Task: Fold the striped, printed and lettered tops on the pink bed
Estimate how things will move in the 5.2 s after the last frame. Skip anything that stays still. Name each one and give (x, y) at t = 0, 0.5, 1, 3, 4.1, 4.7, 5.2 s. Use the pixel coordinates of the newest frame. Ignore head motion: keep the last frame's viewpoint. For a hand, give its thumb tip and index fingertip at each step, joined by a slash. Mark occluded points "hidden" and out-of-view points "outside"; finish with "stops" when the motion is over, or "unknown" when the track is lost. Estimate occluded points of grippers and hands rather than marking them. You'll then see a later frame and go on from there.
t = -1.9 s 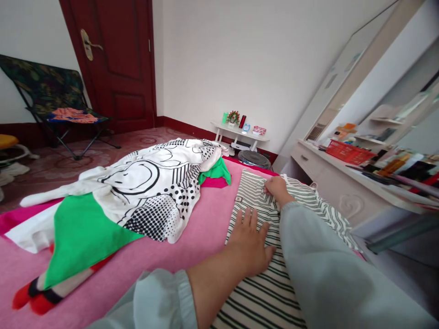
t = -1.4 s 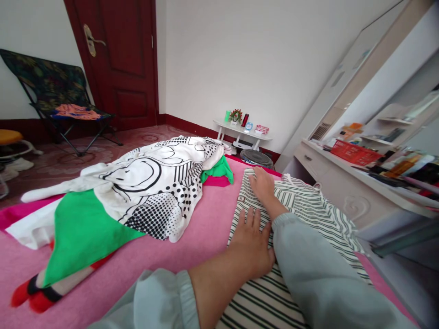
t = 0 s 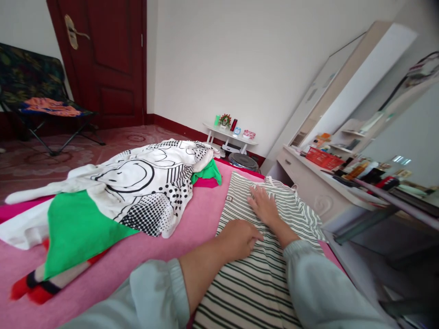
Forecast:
cream top with dark green stripes: (255, 249) (255, 249) (263, 280) hidden (243, 253) (236, 248) (234, 247)
left hand: (255, 237)/(263, 237) (244, 225)/(250, 221) (247, 231)/(253, 229) (240, 212)/(243, 199) (242, 216)/(245, 209) (254, 200)/(247, 190) (249, 195)/(249, 190)
right hand: (249, 198)/(253, 189) (267, 243)/(262, 226) outside unknown

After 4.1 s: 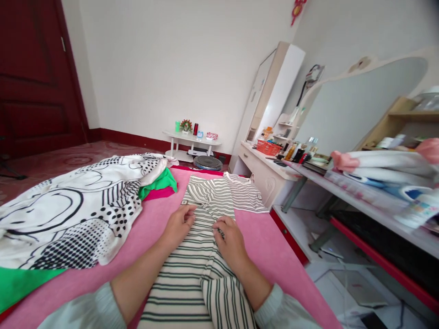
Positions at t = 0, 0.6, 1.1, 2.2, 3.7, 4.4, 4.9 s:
cream top with dark green stripes: (202, 249) (199, 246) (197, 246) (200, 243) (211, 234) stops
left hand: (194, 216)/(198, 208) (206, 198)/(202, 190) (203, 195)/(204, 190) (212, 209)/(211, 212) (207, 204)/(206, 210) (200, 196)/(204, 192) (204, 205)/(212, 205)
right hand: (217, 231)/(212, 229) (216, 236)/(212, 236) (212, 239)/(209, 236) (211, 238)/(208, 235) (221, 186)/(217, 178) (227, 180)/(224, 177) (221, 187)/(220, 186)

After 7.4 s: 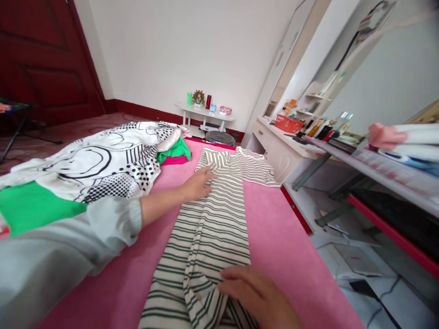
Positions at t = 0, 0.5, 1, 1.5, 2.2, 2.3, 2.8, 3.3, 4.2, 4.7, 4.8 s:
cream top with dark green stripes: (213, 218) (213, 223) (214, 220) (217, 211) (223, 203) (222, 202) (218, 200) stops
left hand: (210, 189)/(217, 178) (179, 284)/(202, 306) (193, 284)/(215, 289) (229, 195)/(228, 182) stops

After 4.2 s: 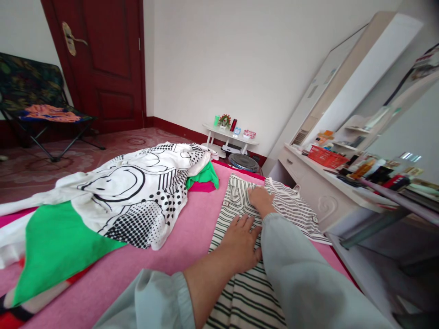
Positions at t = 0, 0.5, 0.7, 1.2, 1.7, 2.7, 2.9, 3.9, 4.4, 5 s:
cream top with dark green stripes: (247, 249) (247, 248) (246, 249) (245, 260) (245, 260) outside outside (246, 240) (256, 248) (247, 250)
left hand: (266, 249)/(263, 226) (269, 249)/(263, 226) (269, 249)/(264, 227) (267, 250)/(263, 228) (250, 253)/(257, 240) unknown
right hand: (249, 188)/(255, 188) (262, 188)/(260, 188) (260, 190)/(255, 189) (245, 193)/(249, 186) (274, 276)/(264, 248) unknown

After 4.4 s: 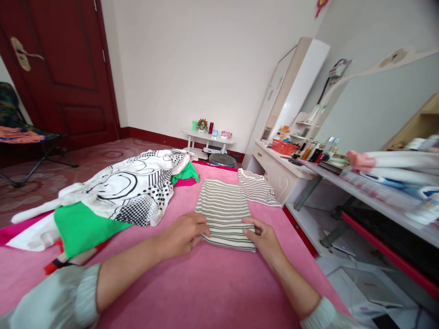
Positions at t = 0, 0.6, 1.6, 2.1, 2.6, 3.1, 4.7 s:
left hand: (202, 238)/(209, 240) (225, 208)/(227, 197) (220, 199)/(216, 191) (221, 214)/(217, 202) unknown
right hand: (242, 230)/(240, 222) (222, 202)/(223, 193) (231, 201)/(234, 195) (231, 212)/(235, 203) (232, 213)/(236, 206) (233, 213)/(236, 206) (198, 195)/(202, 191)

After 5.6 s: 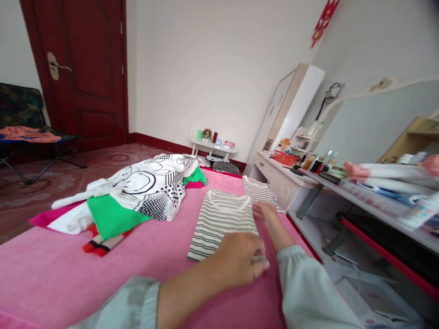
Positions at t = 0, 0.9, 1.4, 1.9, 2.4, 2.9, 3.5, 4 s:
left hand: (263, 265)/(259, 259) (256, 260)/(256, 265) (236, 243)/(233, 224) (234, 237)/(224, 216) (224, 211)/(215, 198) (222, 199)/(215, 190) (211, 224)/(209, 209) (193, 210)/(195, 202)
right hand: (260, 206)/(262, 205) (261, 220)/(260, 216) (258, 219)/(256, 217) unknown

